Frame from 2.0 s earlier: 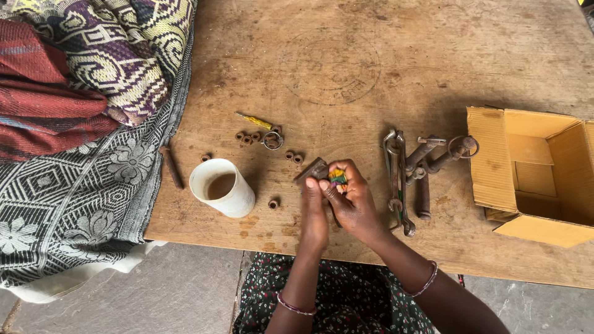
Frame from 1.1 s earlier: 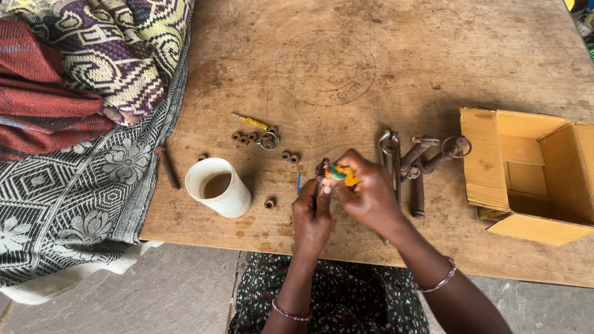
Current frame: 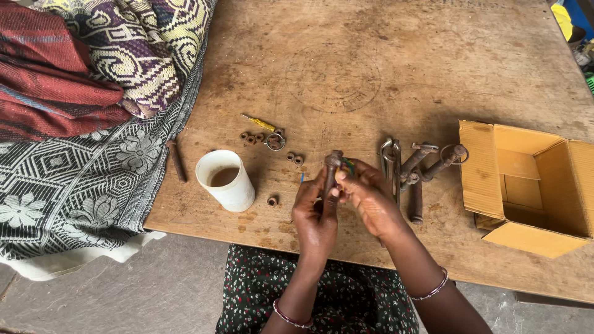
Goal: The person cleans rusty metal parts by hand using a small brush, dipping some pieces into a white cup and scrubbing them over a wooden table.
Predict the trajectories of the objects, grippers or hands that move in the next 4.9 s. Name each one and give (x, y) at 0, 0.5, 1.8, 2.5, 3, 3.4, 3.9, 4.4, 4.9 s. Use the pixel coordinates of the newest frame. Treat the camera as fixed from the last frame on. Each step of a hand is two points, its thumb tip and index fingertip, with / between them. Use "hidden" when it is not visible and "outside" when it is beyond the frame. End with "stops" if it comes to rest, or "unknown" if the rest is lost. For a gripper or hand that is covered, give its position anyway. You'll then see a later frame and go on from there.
long rusty T-head bolt: (330, 178) (333, 176) (345, 153) (342, 151) (347, 158) (357, 183) (331, 154) (329, 184) (328, 181)
small multicoloured scrubbing rag: (346, 169) (351, 181) (363, 161) (340, 165) (358, 160) (352, 171) (336, 169) (336, 191) (339, 180)
left hand: (331, 192)/(326, 169) (332, 195)/(329, 179) (337, 153)/(336, 141) (333, 154)/(329, 134) (341, 138)/(344, 127) (358, 135)/(342, 157) (315, 105)/(313, 137) (336, 120)/(321, 149) (338, 127)/(323, 154)
right hand: (343, 177)/(336, 173) (332, 178)/(331, 181) (372, 162)/(368, 144) (348, 163)/(349, 154) (334, 175)/(340, 166) (339, 187)/(350, 186) (332, 161)/(349, 154) (333, 185)/(327, 192) (316, 195)/(326, 195)

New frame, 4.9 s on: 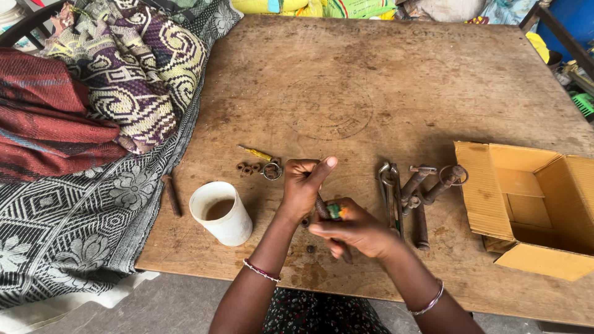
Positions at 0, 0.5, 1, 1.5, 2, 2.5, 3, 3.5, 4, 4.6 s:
long rusty T-head bolt: (324, 213) (323, 194) (317, 193) (316, 197) (304, 210) (304, 195) (304, 231) (269, 222) (280, 214) (312, 213)
small multicoloured scrubbing rag: (335, 212) (331, 205) (368, 192) (360, 195) (335, 218) (328, 212) (314, 212) (300, 250) (305, 235) (345, 222)
left hand: (330, 159)/(316, 187) (315, 146)/(311, 156) (277, 144)/(285, 163) (261, 148)/(276, 172) (249, 157)/(270, 181) (293, 164)/(292, 188) (295, 179)/(294, 198) (247, 170)/(252, 182) (250, 173)/(254, 177) (281, 191)/(289, 199)
right hand: (312, 229)/(323, 229) (326, 206)/(327, 201) (339, 193)/(341, 188) (336, 198)/(336, 198) (311, 234)/(315, 233) (318, 207)/(319, 204) (313, 194)/(304, 219) (300, 255)/(293, 239) (311, 241)/(304, 228) (331, 220)/(326, 214)

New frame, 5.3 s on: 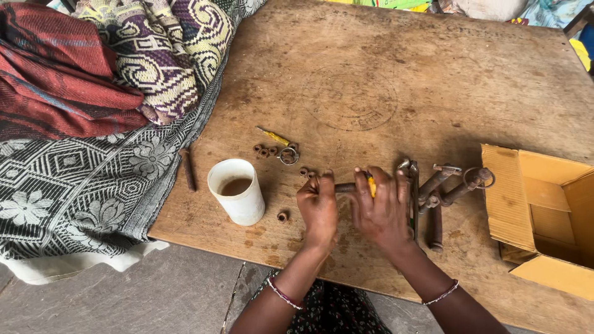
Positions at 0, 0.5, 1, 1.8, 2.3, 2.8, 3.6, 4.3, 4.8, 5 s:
long rusty T-head bolt: (347, 187) (362, 229) (367, 189) (347, 198) (372, 233) (375, 200) (356, 185) (360, 200) (355, 213) (353, 218)
small multicoloured scrubbing rag: (370, 186) (361, 248) (360, 229) (357, 197) (368, 208) (375, 201) (362, 195) (365, 204) (358, 212) (359, 216)
left hand: (329, 177)/(334, 194) (364, 196)/(350, 208) (333, 169)/(337, 183) (334, 173)/(339, 175) (371, 200)/(344, 209) (374, 193)/(365, 208) (339, 174)/(345, 185) (357, 167)/(349, 200) (355, 191)/(350, 213) (354, 219)/(337, 229)
right hand: (365, 186)/(361, 172) (353, 250)/(366, 248) (343, 194)/(344, 177) (338, 207)/(342, 205) (342, 232)/(348, 230) (376, 197)/(381, 192) (353, 190)/(367, 180) (379, 197)/(371, 191) (348, 213)/(347, 206) (342, 224)/(349, 214)

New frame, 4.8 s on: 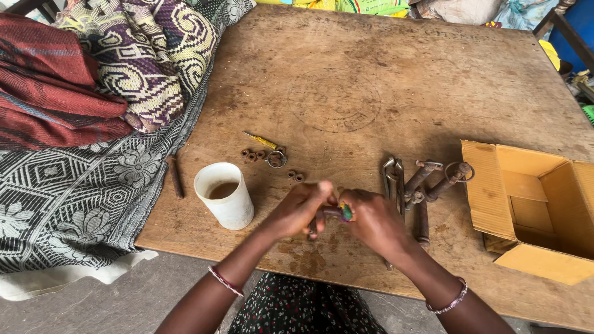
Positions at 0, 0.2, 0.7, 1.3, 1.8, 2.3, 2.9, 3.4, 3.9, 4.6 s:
long rusty T-head bolt: (342, 213) (340, 219) (354, 223) (398, 226) (438, 215) (424, 210) (416, 212) (401, 216) (393, 207) (394, 211)
small multicoloured scrubbing rag: (345, 212) (346, 217) (374, 214) (414, 248) (440, 222) (427, 215) (420, 218) (407, 220) (394, 212) (356, 205)
left hand: (340, 192)/(337, 213) (341, 219)/(325, 230) (345, 225)/(329, 225) (406, 240)/(401, 206) (352, 224)/(350, 218) (351, 223)/(349, 216) (348, 223)/(347, 215) (351, 223)/(350, 215) (353, 224)/(352, 216) (320, 213)/(315, 204)
right hand: (336, 214)/(334, 208) (329, 225)/(336, 215) (356, 237)/(363, 233) (394, 240)/(391, 237) (422, 210)/(426, 213) (414, 207)/(420, 208) (408, 210)/(414, 210) (403, 212)/(406, 211) (390, 211)/(395, 204) (349, 198)/(351, 192)

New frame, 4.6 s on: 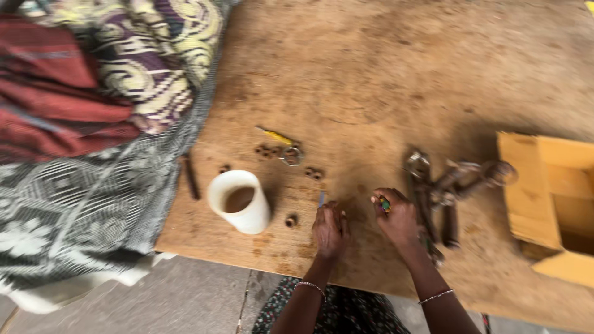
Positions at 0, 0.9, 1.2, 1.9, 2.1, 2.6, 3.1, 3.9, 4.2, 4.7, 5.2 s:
small multicoloured scrubbing rag: (383, 204) hidden hidden (297, 147) (330, 166) (309, 151) hidden hidden hidden (240, 208) (239, 208)
short rusty bolt: (190, 175) (190, 175) (190, 175) (281, 144) (308, 167) (322, 196) (321, 184) (312, 185) (313, 184) (324, 184) (324, 189)
left hand: (342, 212)/(337, 202) (343, 216)/(335, 207) (336, 213)/(327, 205) (319, 200)/(308, 195) (323, 200)/(300, 196) (331, 209)/(322, 211) (333, 217)/(329, 219) (330, 212)/(324, 210) (328, 216)/(325, 214) (335, 220)/(326, 215) (336, 222)/(328, 215)
right hand: (375, 197)/(377, 191) (231, 181)/(208, 173) (223, 175)/(202, 190) (283, 149)/(287, 149) (315, 167)/(314, 164) (308, 170)/(298, 147) (259, 219)/(254, 211) (267, 216)/(263, 209) (265, 215)/(260, 209) (249, 212)/(242, 207) (247, 212)/(244, 207)

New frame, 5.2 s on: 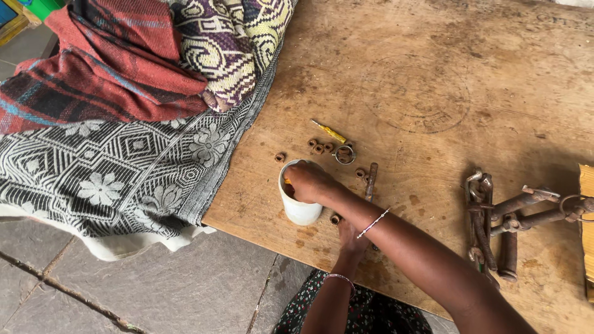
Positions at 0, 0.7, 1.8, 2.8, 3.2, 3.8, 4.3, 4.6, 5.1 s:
small multicoloured scrubbing rag: (289, 186) hidden hidden hidden hidden (314, 163) (341, 156) (357, 151) (384, 143)
short rusty bolt: (371, 183) (371, 184) (368, 184) (365, 183) (361, 184) (367, 180) (362, 183) (362, 181) (368, 196)
left hand: (376, 219)/(368, 212) (374, 210)/(364, 210) stops
right hand: (295, 191)/(292, 186) (289, 180)/(293, 181) (272, 166)/(290, 183) (272, 167)/(292, 184) (279, 167)/(290, 185) (298, 170)/(299, 160) (289, 172)/(288, 165) (275, 169)/(283, 173) (372, 144)/(384, 124)

